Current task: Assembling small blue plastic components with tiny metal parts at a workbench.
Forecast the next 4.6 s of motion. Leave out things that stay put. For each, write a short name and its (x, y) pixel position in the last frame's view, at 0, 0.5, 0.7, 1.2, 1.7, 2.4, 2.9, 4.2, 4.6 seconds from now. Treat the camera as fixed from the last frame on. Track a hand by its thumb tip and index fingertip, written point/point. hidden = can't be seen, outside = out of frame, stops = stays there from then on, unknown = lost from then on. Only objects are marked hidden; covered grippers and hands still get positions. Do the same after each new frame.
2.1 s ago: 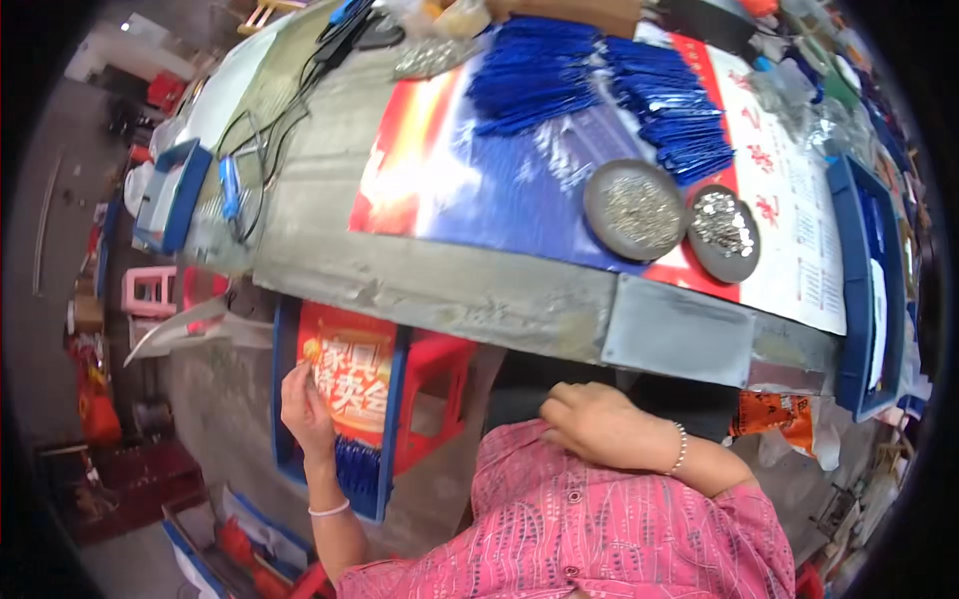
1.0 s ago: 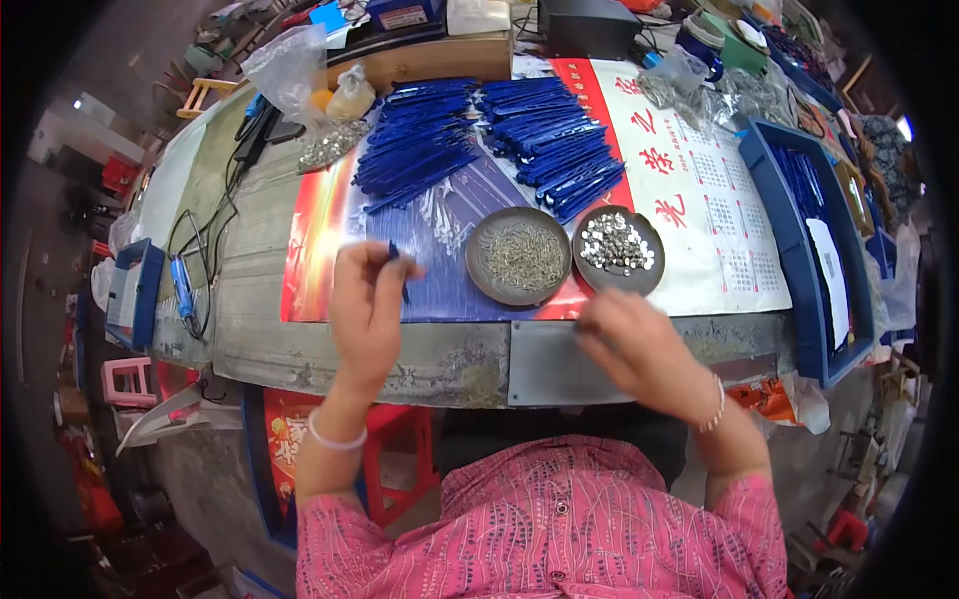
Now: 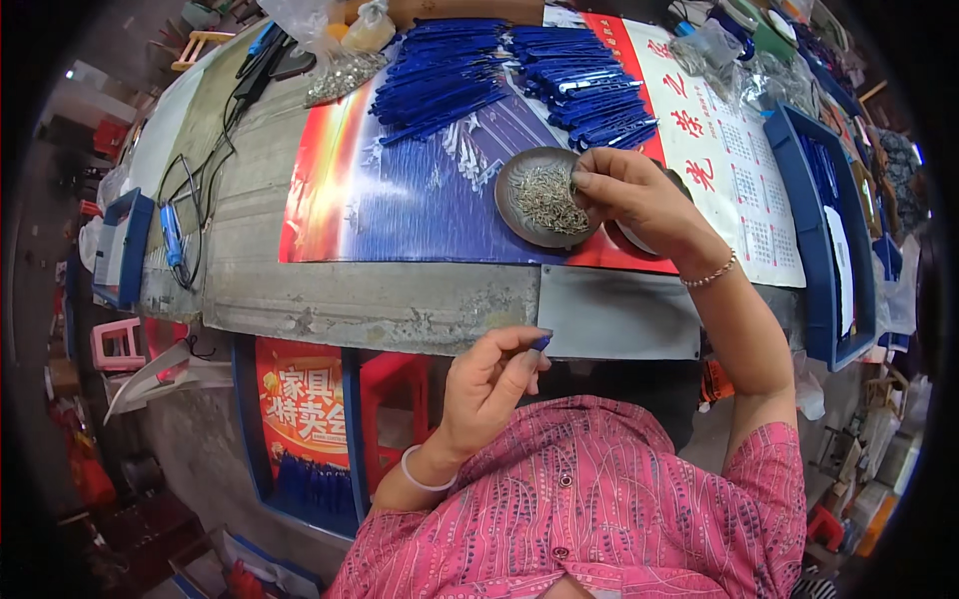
blue plastic strip: (539, 343) (587, 362) (588, 365) (588, 362) (583, 349) (577, 332) (605, 320) (615, 333) (626, 330)
left hand: (526, 358)/(536, 333) (571, 368)/(572, 354) (564, 375)/(572, 360) (565, 374)/(572, 359) (568, 361)/(581, 341) (564, 345)/(572, 325) (593, 341)/(599, 311) (602, 362)/(610, 333) (613, 364)/(620, 336)
right hand: (579, 182)/(581, 193) (589, 337)/(595, 338) (590, 350)/(599, 346) (593, 353)/(604, 341) (607, 375)/(613, 351) (665, 263)/(669, 243) (614, 343)/(625, 331) (604, 341)/(620, 334) (617, 331)/(627, 334)

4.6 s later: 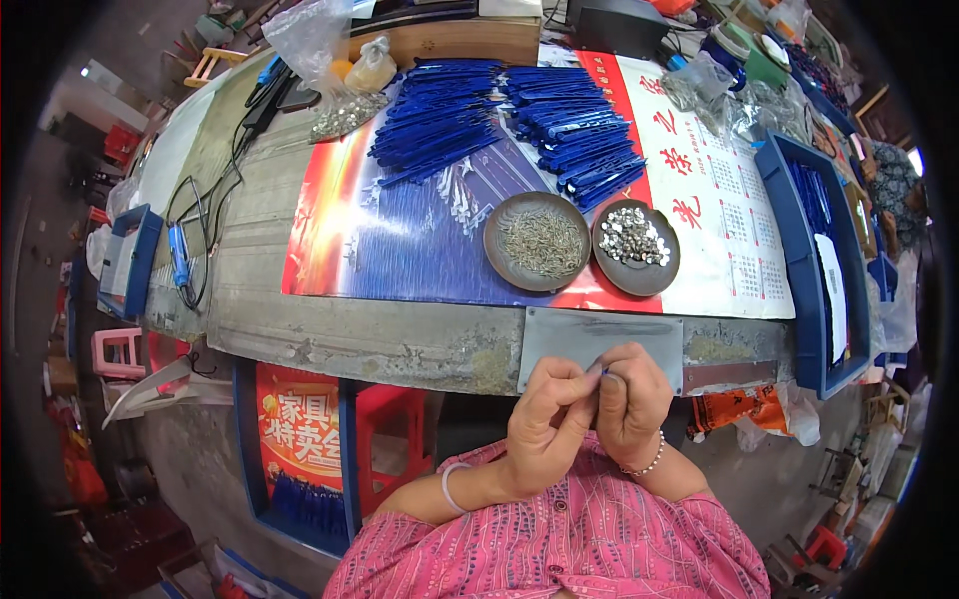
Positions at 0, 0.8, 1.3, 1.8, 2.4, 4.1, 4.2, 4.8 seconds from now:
blue plastic strip: (602, 371) (599, 373) (612, 377) (603, 363) (594, 377) (627, 368) (628, 370) (627, 379)
left hand: (590, 403)/(596, 377) (584, 399)/(592, 375) (594, 405)/(602, 381) (588, 390)/(599, 364) (581, 396)/(577, 379) (614, 391)/(610, 377) (615, 393)/(613, 377) (612, 395)/(618, 378)
right hand: (593, 372)/(604, 375) (591, 382)/(600, 365) (595, 380)/(607, 379) (583, 378)/(594, 379) (604, 353)/(670, 279) (640, 371)/(639, 381) (642, 371)/(640, 383) (639, 407)/(647, 410)

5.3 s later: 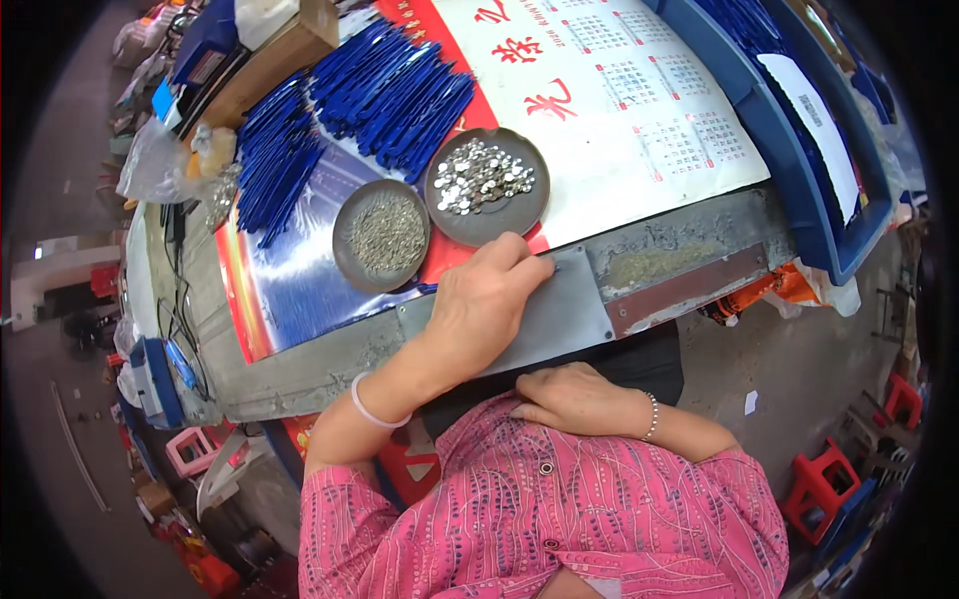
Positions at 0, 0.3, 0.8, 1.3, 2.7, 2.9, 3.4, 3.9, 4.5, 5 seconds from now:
blue plastic strip: hidden hidden hidden (461, 349) (477, 365) (466, 368) (476, 374) (465, 364) (475, 359) (461, 367)
left hand: (528, 280)/(545, 264) (473, 298)/(495, 280) (511, 305)/(527, 293) (451, 367)/(453, 336) (475, 392)/(464, 367) (469, 398)/(452, 369) (470, 395)/(457, 369) (468, 391)/(453, 371) (474, 386)/(457, 355) (463, 395)/(447, 378)
right hand: (523, 414)/(537, 396) (524, 393)/(520, 364) (523, 408)/(526, 396) (474, 388)/(487, 366) (459, 367)/(482, 360) (460, 373)/(471, 362) (473, 375)/(481, 362) (465, 370)/(468, 364) (455, 364)/(481, 360) (459, 373)/(460, 368)

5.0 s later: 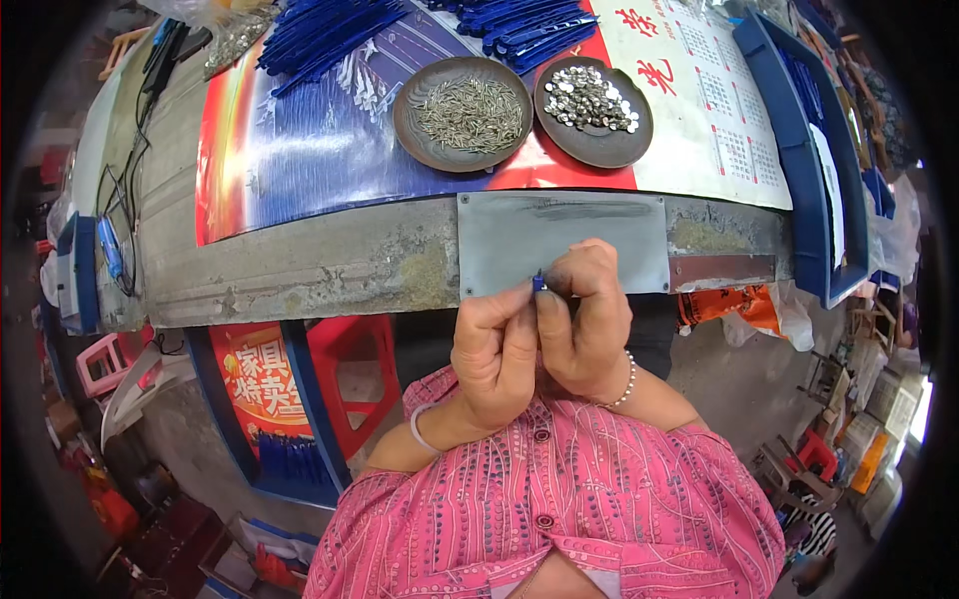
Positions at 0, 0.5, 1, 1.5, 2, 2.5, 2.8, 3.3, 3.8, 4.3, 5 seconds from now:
blue plastic strip: (539, 283) (541, 280) (548, 293) (534, 295) (533, 296) (511, 309) (495, 297) (323, 411) (275, 442) hidden hidden
left hand: (523, 319)/(515, 293) (529, 316)/(523, 280) (527, 318)/(525, 289) (521, 325)/(512, 300) (523, 321)/(515, 283) (502, 338)/(494, 310) (484, 330)/(479, 309) (281, 392)/(272, 381) (275, 446)/(269, 441) (233, 394)/(227, 382) (360, 53)/(353, 42)
right hand: (536, 289)/(551, 281) (536, 287)/(550, 277) (548, 285)/(554, 281) (533, 299)/(545, 288) (535, 291)/(539, 283) (517, 305)/(518, 304) (492, 306)/(500, 298) (500, 318)/(490, 304) (440, 378)/(430, 354) (465, 392)/(458, 368) (593, 277)/(597, 269)

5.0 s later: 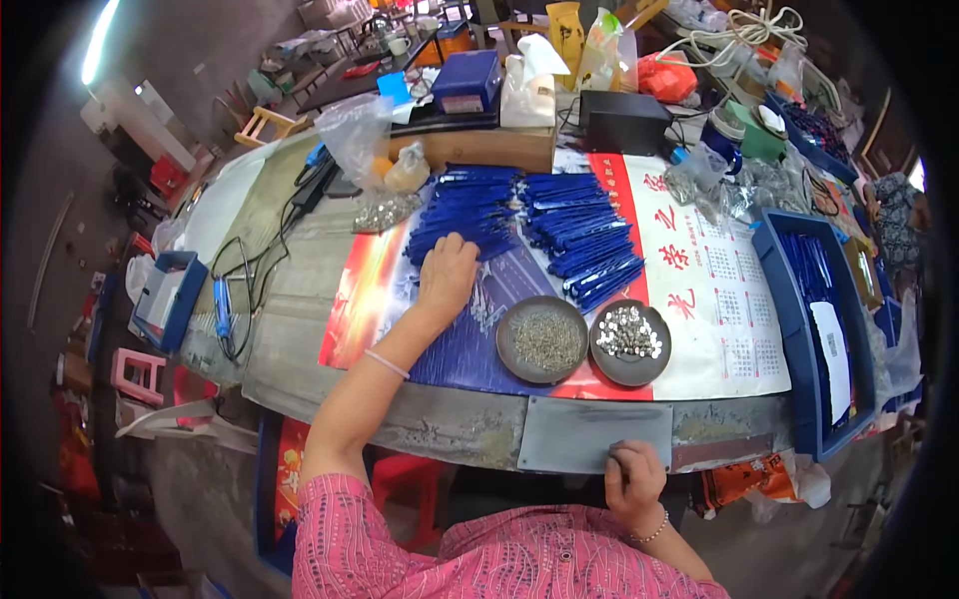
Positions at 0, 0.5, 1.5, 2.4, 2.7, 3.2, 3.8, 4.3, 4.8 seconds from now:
blue plastic strip: hidden (458, 260) (497, 457) (541, 471) (566, 479) (565, 488) (561, 490) (483, 455) (553, 447)
left hand: (476, 265)/(473, 256) (458, 266)/(452, 258) (489, 469)/(495, 453) (529, 481)/(540, 463) (548, 479)/(557, 468) (543, 494)/(552, 479) (538, 501)/(546, 484) (542, 497)/(550, 478) (540, 452)/(551, 442)
right hand: (613, 459)/(616, 453) (611, 457)/(613, 452) (560, 340)/(559, 333) (591, 411)/(584, 402) (587, 455)/(588, 440) (571, 476)/(571, 460) (566, 485)/(563, 468) (567, 508)/(555, 495) (626, 408)/(628, 379)

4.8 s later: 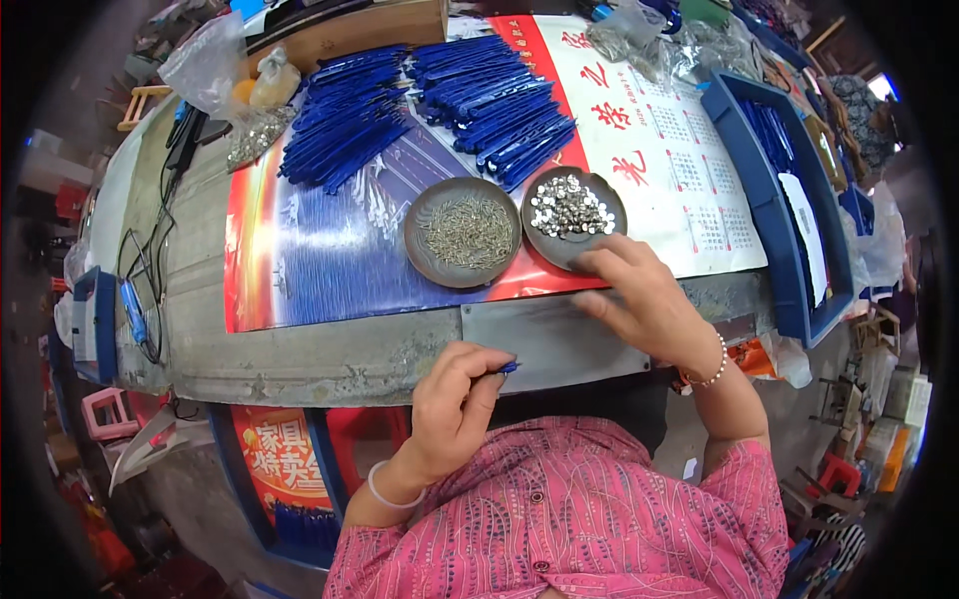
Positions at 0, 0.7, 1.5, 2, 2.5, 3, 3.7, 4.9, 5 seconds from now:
blue plastic strip: (506, 367) (497, 335) (535, 338) (543, 357) (545, 382) (553, 366) (537, 372) (569, 381) (574, 379)
left hand: (492, 376)/(502, 361) (489, 353)/(491, 336) (525, 364)/(531, 331) (534, 384)/(539, 353) (537, 399)/(532, 378) (539, 396)/(542, 369) (532, 387)/(524, 373) (552, 403)/(555, 384) (554, 397)/(559, 376)
right hand: (587, 302)/(584, 265) (578, 275)/(585, 258) (543, 359)/(555, 350) (545, 374)/(563, 355) (540, 387)/(550, 371) (535, 373)/(553, 366) (553, 312)/(611, 242) (607, 342)/(617, 359) (633, 337)/(632, 357)

